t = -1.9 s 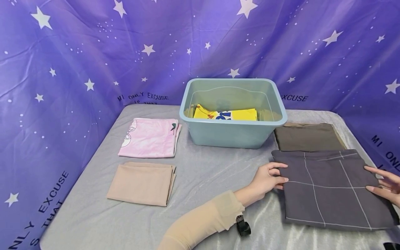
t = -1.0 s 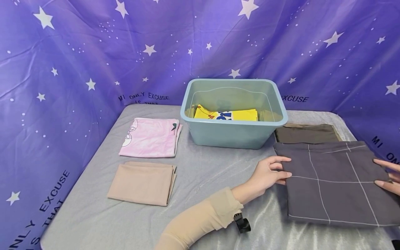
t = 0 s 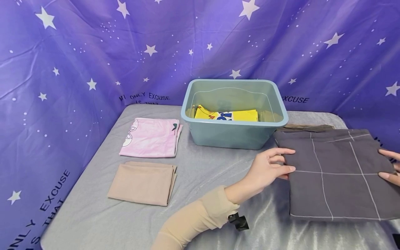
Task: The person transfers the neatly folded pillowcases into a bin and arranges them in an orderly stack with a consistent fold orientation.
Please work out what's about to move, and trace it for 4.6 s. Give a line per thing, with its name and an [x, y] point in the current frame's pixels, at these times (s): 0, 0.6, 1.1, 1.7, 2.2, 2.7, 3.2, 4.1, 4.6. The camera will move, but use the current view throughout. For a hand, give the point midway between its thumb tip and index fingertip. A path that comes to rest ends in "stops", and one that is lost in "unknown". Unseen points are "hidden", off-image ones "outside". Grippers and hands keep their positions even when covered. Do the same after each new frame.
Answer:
dark gray grid-patterned pillowcase: [339, 174] [328, 166] [318, 160] [301, 151] [290, 147] [278, 142] [269, 133] [255, 121] [250, 115]
left hand: [299, 162] [289, 154] [279, 149] [260, 140] [249, 137] [236, 133] [226, 125] [214, 112] [210, 106]
right hand: [383, 161] [376, 154] [365, 147] [346, 139] [335, 137] [323, 130] [312, 119] [293, 106] [286, 101]

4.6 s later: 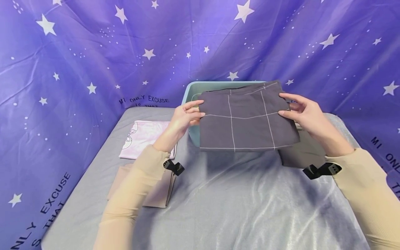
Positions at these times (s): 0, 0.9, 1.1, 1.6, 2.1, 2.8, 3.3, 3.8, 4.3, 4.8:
dark gray grid-patterned pillowcase: [246, 117] [240, 107] [238, 104] [235, 99] [234, 97] [234, 99] [234, 101] [234, 103] [229, 116] [229, 116]
left hand: [207, 108] [202, 93] [201, 90] [200, 85] [201, 83] [203, 84] [203, 86] [203, 89] [201, 88] [205, 90]
right hand: [282, 102] [274, 92] [272, 89] [267, 84] [265, 82] [264, 85] [264, 87] [262, 90] [264, 92] [265, 93]

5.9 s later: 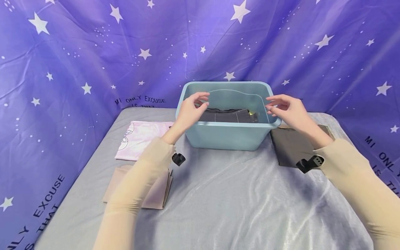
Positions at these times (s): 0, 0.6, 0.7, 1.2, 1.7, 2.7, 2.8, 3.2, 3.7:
left hand: [211, 98] [223, 107] [226, 109] [240, 122] [252, 134] [275, 155] [275, 155] [277, 156] [279, 155]
right hand: [271, 102] [281, 109] [282, 110] [298, 115] [312, 122] [331, 136] [332, 137] [336, 140] [341, 142]

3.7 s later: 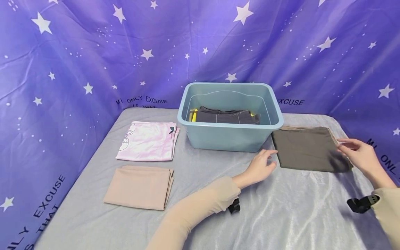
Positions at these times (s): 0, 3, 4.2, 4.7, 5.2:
left hand: [281, 157] [288, 151] [288, 152] [286, 150] [289, 150]

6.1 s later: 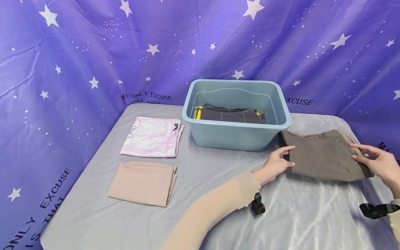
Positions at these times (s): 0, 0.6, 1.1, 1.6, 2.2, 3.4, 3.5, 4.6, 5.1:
olive brown pillowcase: [323, 156] [326, 161] [326, 164] [325, 170] [320, 173] [308, 174] [306, 173] [289, 166] [281, 156]
left hand: [300, 157] [300, 162] [296, 166] [293, 173] [285, 179] [269, 181] [267, 181] [247, 174] [239, 167]
right hand: [354, 149] [359, 155] [360, 161] [364, 165] [362, 167] [355, 168] [354, 168] [338, 159] [330, 148]

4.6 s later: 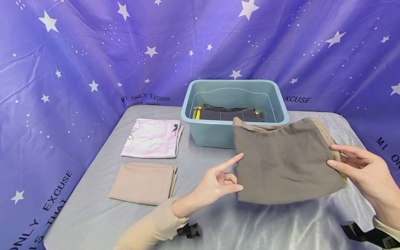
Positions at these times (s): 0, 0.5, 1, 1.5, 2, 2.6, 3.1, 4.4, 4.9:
olive brown pillowcase: [288, 162] [279, 153] [270, 139] [262, 125] [254, 112] [246, 100] [242, 99] [234, 94] [232, 98]
left hand: [245, 172] [238, 165] [230, 150] [222, 132] [216, 116] [212, 101] [211, 94] [205, 91] [206, 94]
right hand: [335, 155] [328, 144] [317, 130] [302, 113] [293, 97] [282, 85] [272, 81] [264, 85] [262, 89]

